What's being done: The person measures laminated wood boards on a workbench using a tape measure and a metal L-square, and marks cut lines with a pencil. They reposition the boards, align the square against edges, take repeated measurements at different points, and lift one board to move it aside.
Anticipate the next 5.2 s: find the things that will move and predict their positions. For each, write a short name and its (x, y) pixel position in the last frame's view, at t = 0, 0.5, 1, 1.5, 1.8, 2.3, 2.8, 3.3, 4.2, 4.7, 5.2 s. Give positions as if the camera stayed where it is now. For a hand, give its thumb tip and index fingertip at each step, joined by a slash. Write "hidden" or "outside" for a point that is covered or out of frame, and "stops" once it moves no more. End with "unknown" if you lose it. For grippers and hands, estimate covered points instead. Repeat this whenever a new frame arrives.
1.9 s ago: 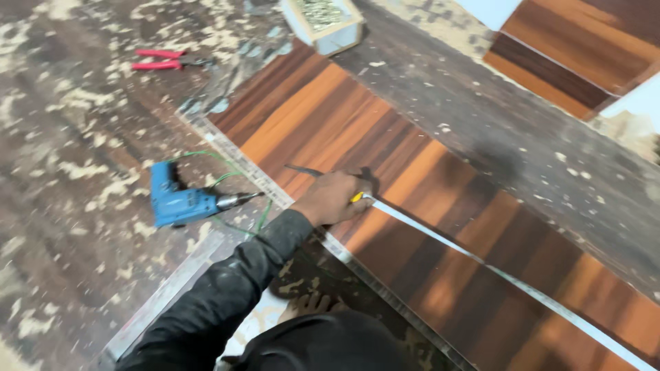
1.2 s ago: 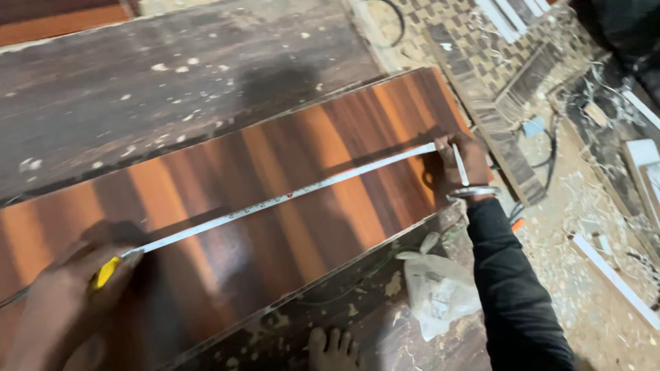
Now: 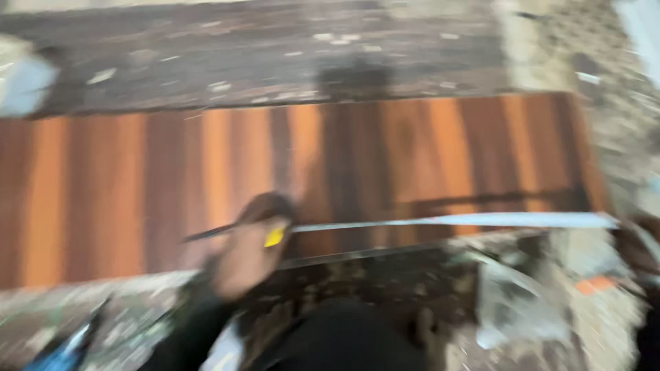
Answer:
yellow tape measure: (274, 237) (337, 252) (360, 258) (333, 262) (311, 264) (311, 266) stops
white pencil: hidden (629, 238) (635, 255) (645, 251) (639, 245) (640, 246) (638, 246) (651, 247) (626, 247) stops
left hand: (287, 230)/(289, 221) (340, 248)/(339, 230) (348, 249)/(344, 244) (397, 290)/(405, 294) (386, 326)/(402, 334) (385, 331)/(402, 338) stops
right hand: (607, 228)/(619, 228) (613, 208)/(623, 210) (625, 217)/(617, 215) (582, 227)/(579, 225) (574, 230)/(575, 230) (576, 230)/(579, 232) (575, 231)/(577, 232) (581, 229)/(582, 230) (566, 232)/(569, 232) stops

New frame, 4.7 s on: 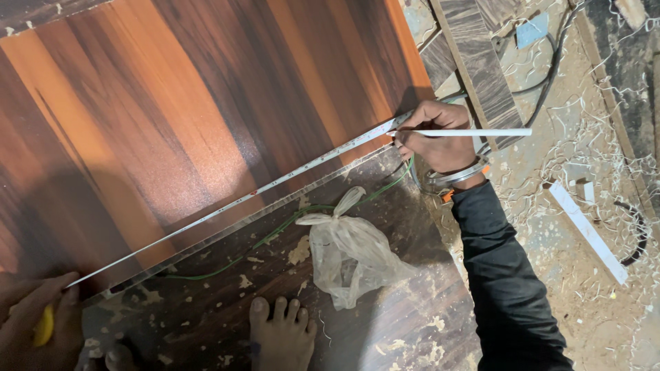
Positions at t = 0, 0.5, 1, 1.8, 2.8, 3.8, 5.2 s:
yellow tape measure: (44, 326) (45, 326) (43, 328) (43, 328) (50, 302) outside (6, 350)
white pencil: (467, 133) (467, 133) (466, 132) (468, 130) (465, 140) (437, 147) (419, 190)
left hand: (257, 303)/(285, 296) (257, 304)/(287, 296) (252, 302)/(281, 296) (257, 303)/(285, 295) (262, 294)/(285, 287) (142, 291)/(140, 278) (23, 311)/(12, 313)
right hand: (401, 130)/(405, 132) (401, 131)/(406, 132) (401, 130)/(405, 131) (402, 130)/(408, 132) (419, 116)/(419, 114) (393, 115)/(392, 107) (345, 160)/(337, 158)

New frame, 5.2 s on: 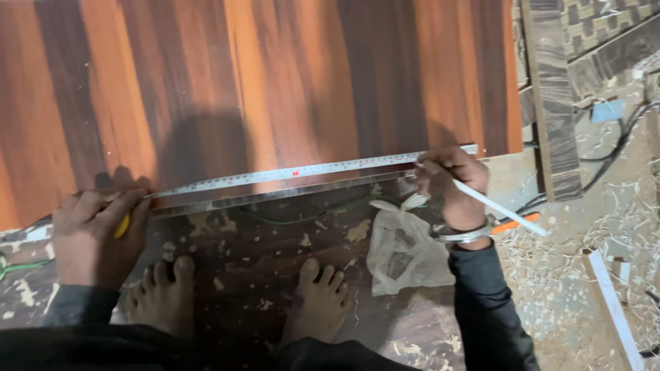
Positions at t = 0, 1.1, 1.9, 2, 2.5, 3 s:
white pencil: (495, 206) (357, 197) (358, 196) (358, 197) (364, 194) (366, 194)
right hand: (437, 164)/(426, 161) (309, 185)/(307, 180) (310, 184)/(310, 181) (311, 184)/(310, 181) (316, 183)/(314, 180) (316, 179)/(316, 177)

